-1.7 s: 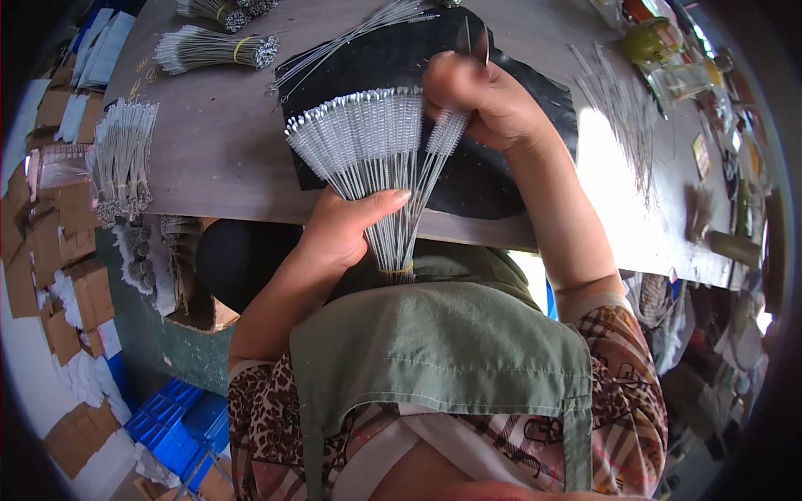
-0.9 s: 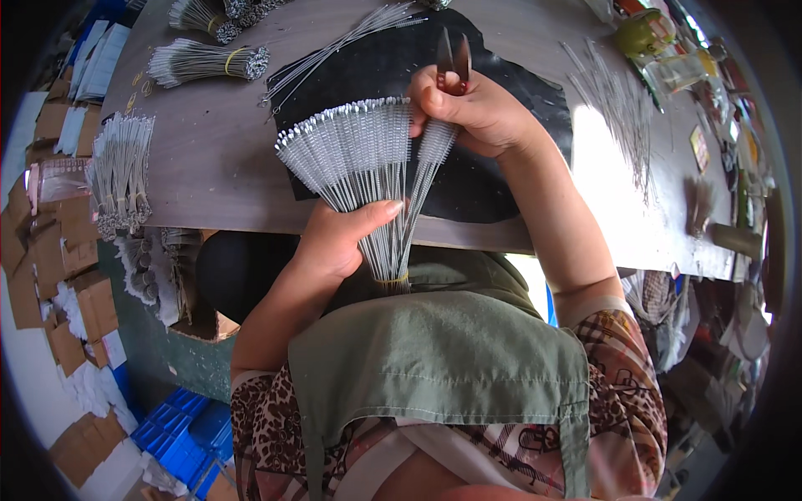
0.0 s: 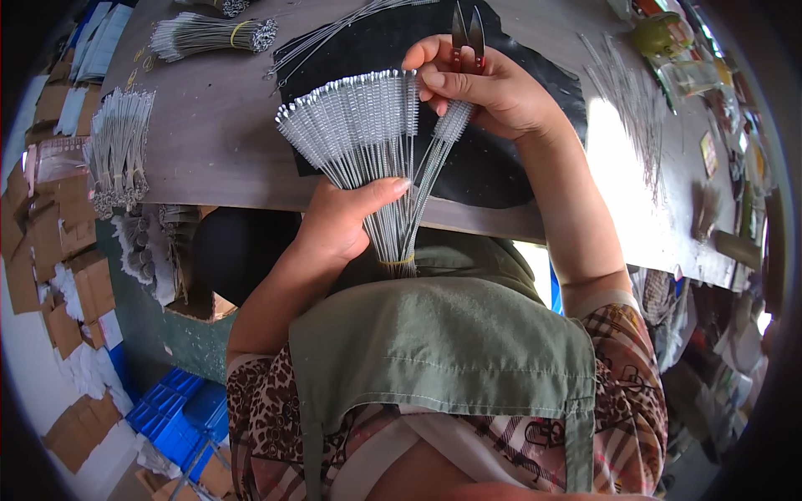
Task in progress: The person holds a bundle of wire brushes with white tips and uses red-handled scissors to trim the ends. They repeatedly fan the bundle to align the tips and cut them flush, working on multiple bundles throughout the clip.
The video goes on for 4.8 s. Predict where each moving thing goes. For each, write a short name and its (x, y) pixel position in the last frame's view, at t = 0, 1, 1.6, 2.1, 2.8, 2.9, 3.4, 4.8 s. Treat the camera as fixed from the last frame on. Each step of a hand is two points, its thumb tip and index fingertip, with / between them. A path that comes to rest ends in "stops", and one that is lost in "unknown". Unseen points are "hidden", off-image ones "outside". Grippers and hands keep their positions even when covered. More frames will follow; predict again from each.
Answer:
fanned bundle of white-tipped wire brushes: (373, 157) (372, 157) (371, 158) (368, 158) (378, 157) (376, 166) (380, 163) (394, 171)
red-handled scissors: (467, 48) (474, 50) (476, 53) (478, 58) outside outside outside (454, 49)
single wire brush: hidden hidden hidden (415, 156) (450, 75) (475, 30) hidden hidden
left hand: (397, 184)/(400, 146) (389, 185)/(394, 160) (395, 185)/(401, 162) (387, 188)/(390, 160) (403, 186)/(404, 166) (407, 192)/(409, 171) stops
right hand: (431, 81)/(408, 68) (435, 92)/(429, 78) (438, 95)/(427, 88) (440, 93)/(427, 94) outside/(492, 11) outside outside (426, 110)/(425, 91)

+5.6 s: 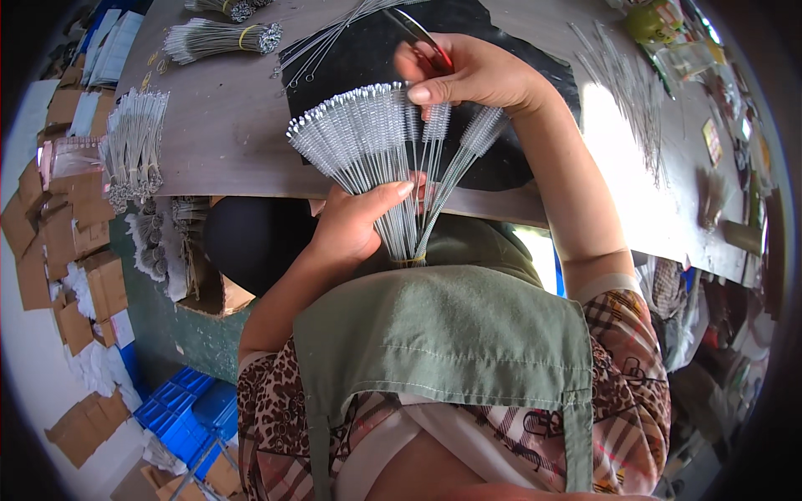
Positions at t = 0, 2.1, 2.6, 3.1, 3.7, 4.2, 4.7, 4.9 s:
fanned bundle of white-tipped wire brushes: (388, 164) (387, 165) (389, 164) (389, 157) (407, 160) (408, 166) (426, 170) (410, 175)
red-handled scissors: (429, 46) (448, 63) (442, 57) (439, 47) (461, 47) (468, 50) (384, 24) (418, 47)
left hand: (402, 185)/(408, 162) (405, 186)/(411, 163) (405, 179)/(410, 158) (408, 171)/(412, 146) (421, 176)/(432, 164) (427, 188)/(427, 164) (441, 191)/(445, 166) (425, 193)/(430, 166)
right hand: (411, 101)/(417, 93) (426, 110)/(427, 93) (418, 107)/(421, 92) (419, 98)/(414, 82) (436, 99)/(432, 81) (429, 91)/(422, 89) (372, 51)/(398, 66) (402, 110)/(416, 94)

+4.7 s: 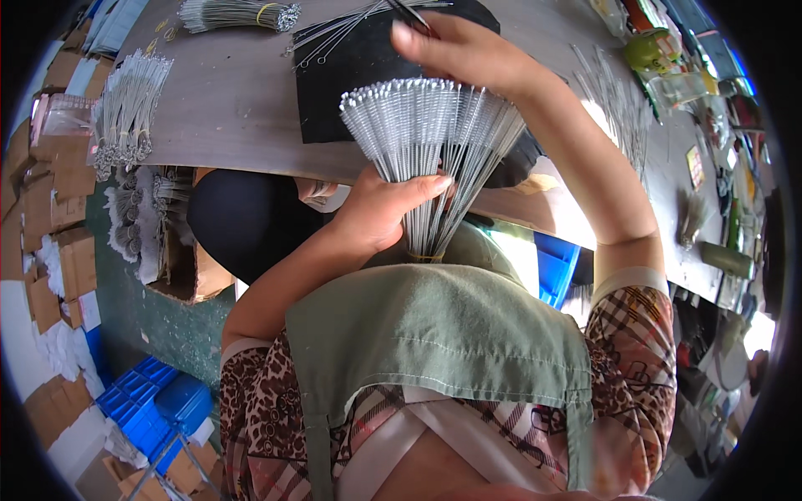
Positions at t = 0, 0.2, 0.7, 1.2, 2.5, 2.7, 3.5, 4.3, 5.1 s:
fanned bundle of white-tipped wire brushes: (427, 159) (411, 163) (409, 160) (413, 162) (419, 159) (416, 160) (417, 160) (420, 159) (423, 147)
red-handled scissors: (410, 16) (441, 41) (459, 64) (448, 58) (476, 68) (468, 63) (480, 64) (475, 61) (485, 49)
left hand: (441, 180)/(446, 158) (425, 181)/(430, 158) (419, 178)/(424, 150) (427, 176)/(430, 153) (435, 172)/(438, 148) (427, 174)/(433, 153) (428, 170)/(431, 149) (427, 177)/(431, 148) (435, 159)/(434, 129)
right hand: (397, 38)/(413, 58) (419, 95)/(429, 85) (442, 114)/(436, 88) (434, 120)/(452, 102) (456, 114)/(464, 98) (436, 107)/(451, 93) (452, 113)/(447, 100) (442, 108)/(445, 90) (451, 95)/(460, 86)

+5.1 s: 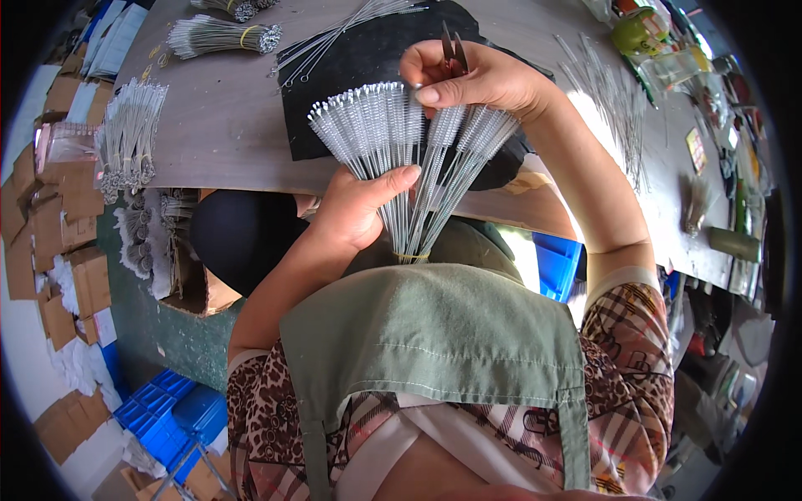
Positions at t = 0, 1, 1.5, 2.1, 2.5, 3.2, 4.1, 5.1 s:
fanned bundle of white-tipped wire brushes: (405, 159) (406, 121) (401, 124) (406, 122) (400, 123) (397, 128) stops
red-handled scissors: (454, 55) (446, 24) (445, 28) (438, 0) (354, 3) (401, 30) (404, 31) (409, 39)
left hand: (416, 170)/(416, 139) (407, 124)/(413, 109) (400, 129)/(408, 121) (409, 133)/(414, 118) (414, 132)/(415, 118) (398, 135)/(396, 128) (394, 134)/(400, 122) (390, 136)/(396, 123)
right hand: (422, 107)/(434, 95) (416, 63)/(408, 49) (421, 68)/(410, 57) (413, 2)/(411, 42) (337, 7)/(363, 27) (406, 68)/(401, 56) (389, 73)/(400, 65) (394, 66)/(402, 64)

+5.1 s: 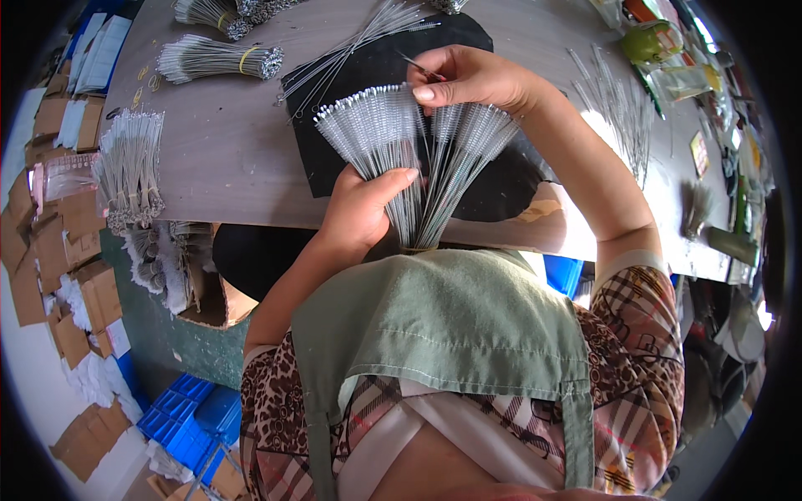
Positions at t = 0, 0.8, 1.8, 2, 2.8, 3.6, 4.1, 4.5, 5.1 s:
fanned bundle of white-tipped wire brushes: (414, 160) (412, 172) (419, 168) (419, 167) (418, 172) (419, 173) (415, 174) (416, 176) (422, 178)
red-handled scissors: (426, 70) (430, 73) (436, 75) (445, 73) (451, 80) (447, 66) (403, 69) (434, 75) (450, 85)
left hand: (408, 170)/(413, 154) (407, 184)/(414, 171) (408, 174)/(411, 153) (417, 174)/(418, 143) (408, 172)/(411, 160) (409, 172)/(416, 161) (409, 174)/(418, 160) (406, 178)/(410, 166) (414, 180)/(414, 168)
right hand: (414, 103)/(418, 96) (414, 117)/(417, 103) (426, 119)/(423, 106) (430, 114)/(427, 99) (433, 124)/(430, 107) (434, 83)/(437, 100) (385, 104)/(406, 92) (419, 128)/(417, 108) (448, 131)/(428, 111)

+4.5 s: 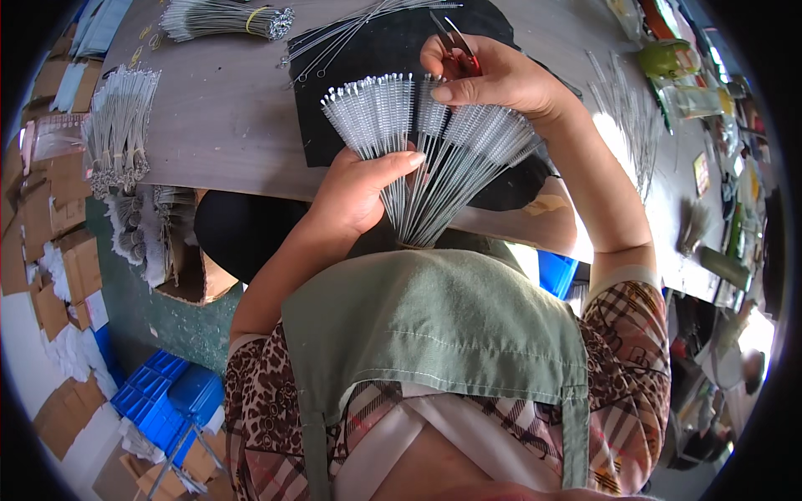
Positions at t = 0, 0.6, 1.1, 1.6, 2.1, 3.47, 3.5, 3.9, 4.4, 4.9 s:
fanned bundle of white-tipped wire brushes: (424, 153) (429, 156) (440, 156) (427, 155) (430, 157) (440, 156) (441, 156) (444, 154) (432, 163) (431, 159)
red-handled scissors: (457, 49) (473, 62) (461, 14) (437, 40) (449, 49) (460, 59) (461, 58) (408, 14) (433, 52) (435, 46)
left hand: (412, 154)/(417, 142) (421, 156)/(422, 145) (446, 158)/(446, 143) (424, 147)/(425, 139) (414, 151)/(411, 138) (434, 158)/(431, 137) (436, 158)/(433, 137) (444, 154)/(439, 131) (410, 156)/(407, 137) (408, 152)/(411, 139)
right hand: (435, 101)/(434, 81) (464, 108)/(446, 86) (439, 19)/(428, 42) (415, 80)/(432, 82) (432, 96)/(426, 74) (444, 91)/(444, 86) (446, 89)/(446, 85) (402, 34)/(413, 49) (412, 99)/(415, 82) (419, 86)/(417, 78)

